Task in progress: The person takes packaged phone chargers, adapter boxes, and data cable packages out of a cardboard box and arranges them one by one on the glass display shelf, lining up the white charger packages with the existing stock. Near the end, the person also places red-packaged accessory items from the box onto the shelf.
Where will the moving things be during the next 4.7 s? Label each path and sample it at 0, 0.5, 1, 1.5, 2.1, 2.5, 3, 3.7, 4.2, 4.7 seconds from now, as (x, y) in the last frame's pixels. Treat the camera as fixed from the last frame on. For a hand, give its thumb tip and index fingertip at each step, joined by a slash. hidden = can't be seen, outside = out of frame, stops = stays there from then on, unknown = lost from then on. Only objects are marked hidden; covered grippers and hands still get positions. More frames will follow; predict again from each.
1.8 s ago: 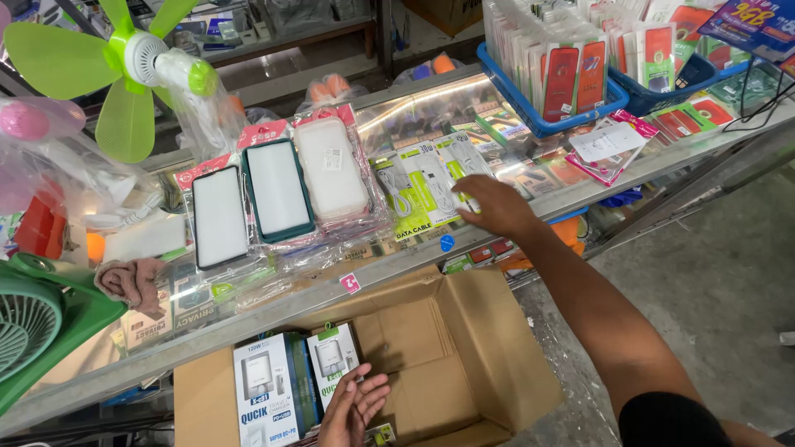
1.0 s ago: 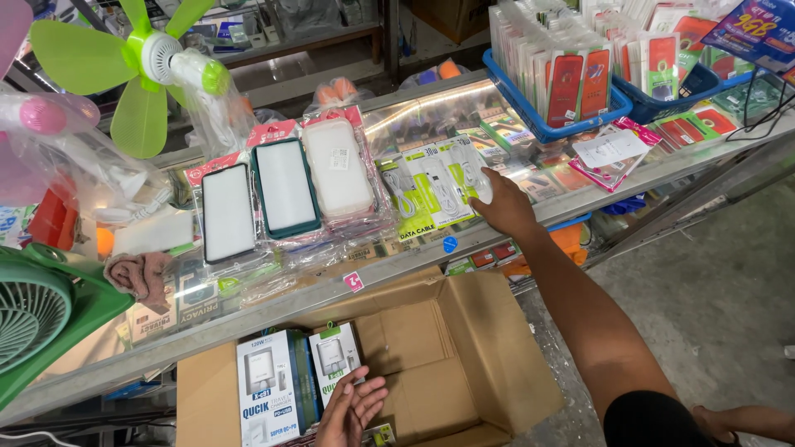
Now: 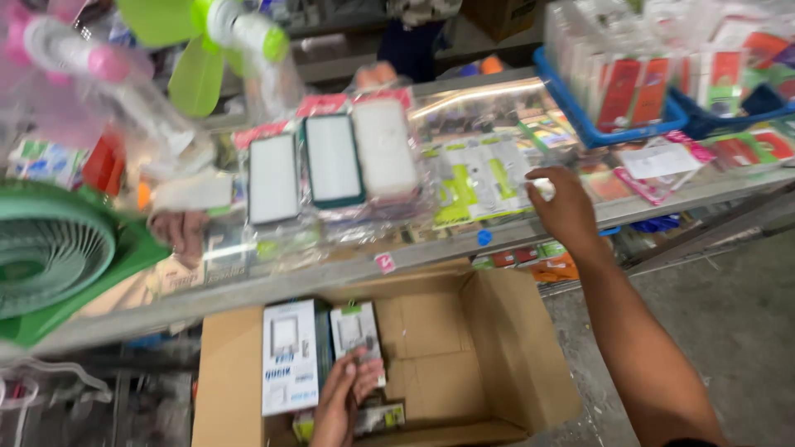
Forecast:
lime green data cable package: (366, 420) (366, 420) (393, 397) (416, 346) (375, 317) (368, 331) (413, 358) (398, 380) (395, 366) (386, 360)
left hand: (349, 364)/(362, 350) (296, 360)/(308, 344) (303, 360)/(316, 346) (397, 404)/(386, 330) (335, 319)/(351, 291) (341, 305)/(390, 284) (419, 363)/(422, 333) (392, 349)/(436, 358) (378, 347)/(409, 341) (372, 337)/(400, 314)
right hand: (528, 188)/(530, 178) (387, 381)/(386, 368) (394, 381)/(399, 370) (442, 310)/(425, 314) (400, 379)/(402, 344) (417, 389)/(430, 343) (427, 340)/(440, 314) (490, 293)/(494, 267) (417, 412)/(403, 392) (412, 384)/(413, 363)

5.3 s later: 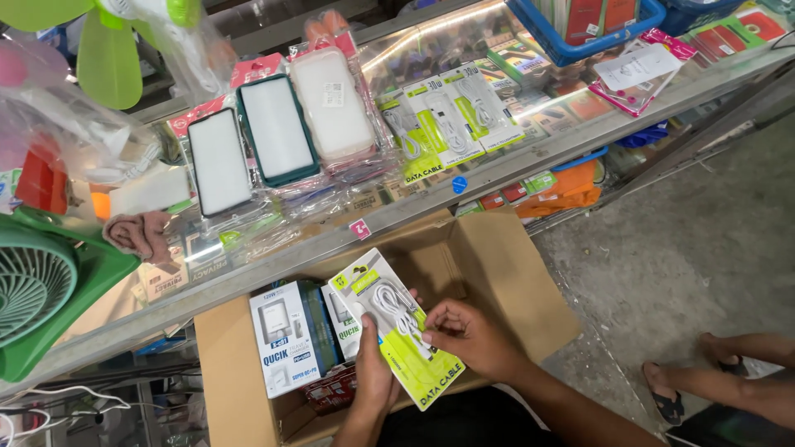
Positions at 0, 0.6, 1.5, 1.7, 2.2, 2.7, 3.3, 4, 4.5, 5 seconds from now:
lime green data cable package: (397, 328) (487, 214) (520, 94) (524, 89) (501, 93) stops
green and white charger box: (340, 320) (340, 320) (340, 320) (340, 320) (340, 320) (340, 320) (367, 310) (376, 323) (360, 382) (355, 406)
left hand: (365, 315)/(399, 290) (399, 307)/(410, 275) (369, 336)/(386, 307) (366, 334)/(383, 305) (280, 367)/(303, 333) (261, 397)/(291, 363) (268, 382)/(298, 358) (364, 330)/(345, 299) (346, 392)/(380, 333) (334, 413)/(390, 366)
right hand: (425, 339)/(427, 332) (518, 215)/(520, 213) (532, 94)/(541, 84) (535, 96)/(548, 74) (450, 232)/(446, 223) (363, 338)/(367, 318) (377, 319)/(388, 302) (397, 355)/(404, 325) (407, 326)/(401, 310) (398, 361)/(398, 350)

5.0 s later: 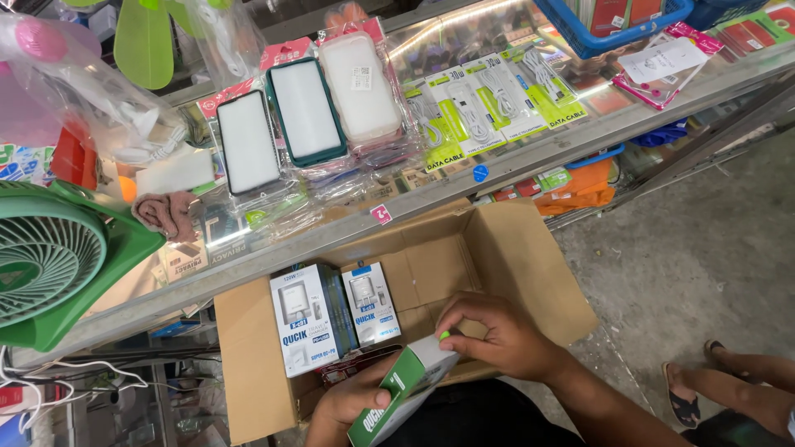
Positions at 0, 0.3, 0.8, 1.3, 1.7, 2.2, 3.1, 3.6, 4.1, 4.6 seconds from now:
green and white charger box: (400, 392) (432, 344) (426, 344) (430, 337) (434, 334) (434, 332) (432, 396) (433, 397) (434, 397) (426, 391)
left hand: (381, 398)/(428, 356) (393, 344)/(393, 300) outside/(496, 404) outside/(464, 394) (465, 413)/(412, 291) (461, 362)/(400, 282) (440, 436)/(444, 331) (438, 439)/(444, 334) (436, 442)/(445, 338) (419, 429)/(426, 331)
right hand: (446, 348)/(445, 337) (452, 332)/(453, 322) (435, 346)/(441, 334) (441, 345)/(445, 331) (448, 327)/(449, 315) (446, 321)/(447, 312) (459, 379)/(478, 377) (461, 385)/(479, 380) (465, 389)/(482, 382) (471, 383)/(489, 377)

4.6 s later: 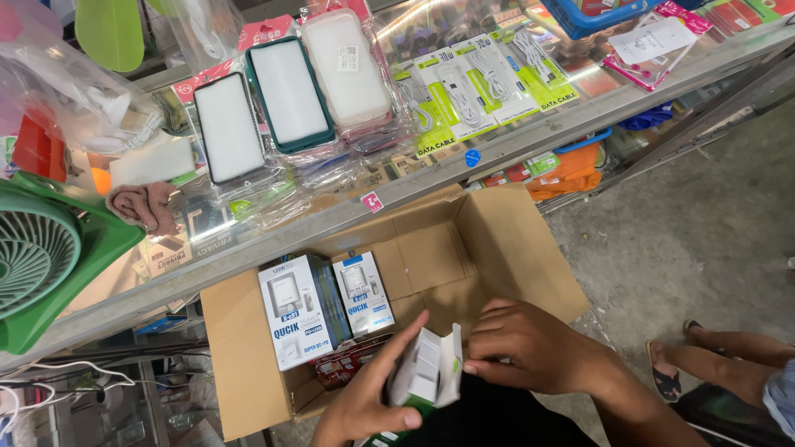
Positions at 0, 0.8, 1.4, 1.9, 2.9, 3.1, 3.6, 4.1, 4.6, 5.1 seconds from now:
green and white charger box: (422, 379) (424, 385) (411, 331) (407, 321) (555, 384) (551, 382) (536, 395) (448, 390) (264, 320) (180, 253)
white tray with charger and cable: hidden hidden hidden hidden (610, 360) (614, 357) (584, 373) (535, 340) (438, 206) (302, 260)
left hand: (416, 419)/(421, 318) (428, 419)/(425, 315) (428, 372)/(382, 275) (432, 356)/(361, 280) (554, 435)/(536, 324) (574, 429)/(535, 310) outside/(530, 319) (422, 443)/(442, 367) (232, 370)/(235, 329) (181, 276)/(143, 256)
right hand: (468, 371)/(486, 364) (454, 382)/(459, 367) (444, 384)/(439, 366) (456, 371)/(436, 349) (655, 361)/(647, 346) (674, 378)/(651, 349) (638, 398)/(588, 403) (555, 356)/(525, 333) (475, 227)/(459, 193) (324, 273)/(315, 266)

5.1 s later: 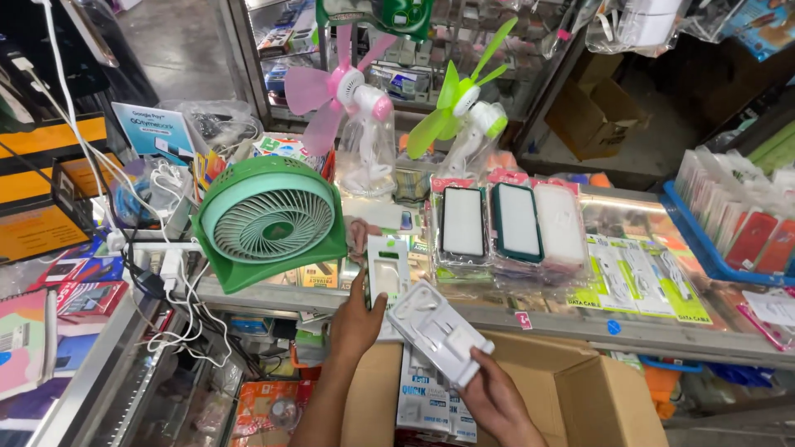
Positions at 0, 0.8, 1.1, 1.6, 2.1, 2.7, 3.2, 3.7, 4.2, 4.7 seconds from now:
green and white charger box: (388, 279) (402, 301) stops
white tray with charger and cable: (440, 333) (407, 296) (403, 283) (404, 276) (405, 268) (405, 260) stops
blue and white charger box: (462, 412) (462, 412) (462, 412) (462, 412) (462, 412) (462, 412) (458, 400) (470, 396) (533, 403) (543, 434)
left hand: (384, 296)/(361, 268) (390, 330)/(373, 284) (394, 329)/(374, 285) (397, 323)/(377, 286) (389, 307)/(377, 281) (401, 360)/(375, 319) (443, 407)/(422, 368) (439, 406)/(416, 371) (529, 411)/(504, 370) outside/(536, 375)
right hand: (475, 353)/(459, 343) (420, 341)/(436, 302) (415, 323)/(433, 298) (414, 316)/(433, 304) (417, 328)/(432, 307) (547, 404)/(545, 399) (470, 438)/(471, 429) (485, 412)/(490, 404) (570, 434)/(554, 415) outside/(570, 445)

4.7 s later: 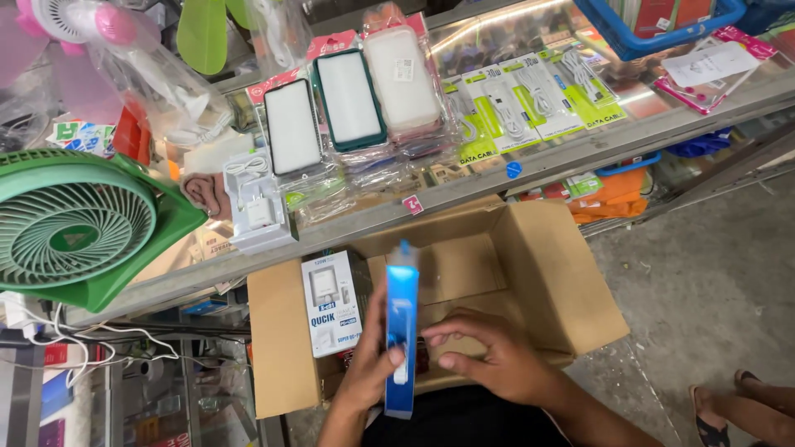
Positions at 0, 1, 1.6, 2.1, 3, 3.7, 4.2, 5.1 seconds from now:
blue and white charger box: (401, 333) (446, 415) (389, 375) (394, 374) (399, 367) (407, 341) (409, 386) (412, 376)
left hand: (401, 350)/(387, 278) (439, 437)/(459, 381) (348, 367)/(428, 342) (346, 372)/(430, 338) (375, 370)/(428, 317) (415, 354)/(396, 281) (382, 382)/(453, 358) (392, 357)/(451, 334)
right hand: (441, 363)/(426, 333) (488, 432)/(499, 420) (432, 328)/(435, 318) (428, 322)/(432, 316) (442, 308)/(440, 293) (444, 374)/(423, 350) (460, 377)/(441, 348) (464, 305)/(469, 303)

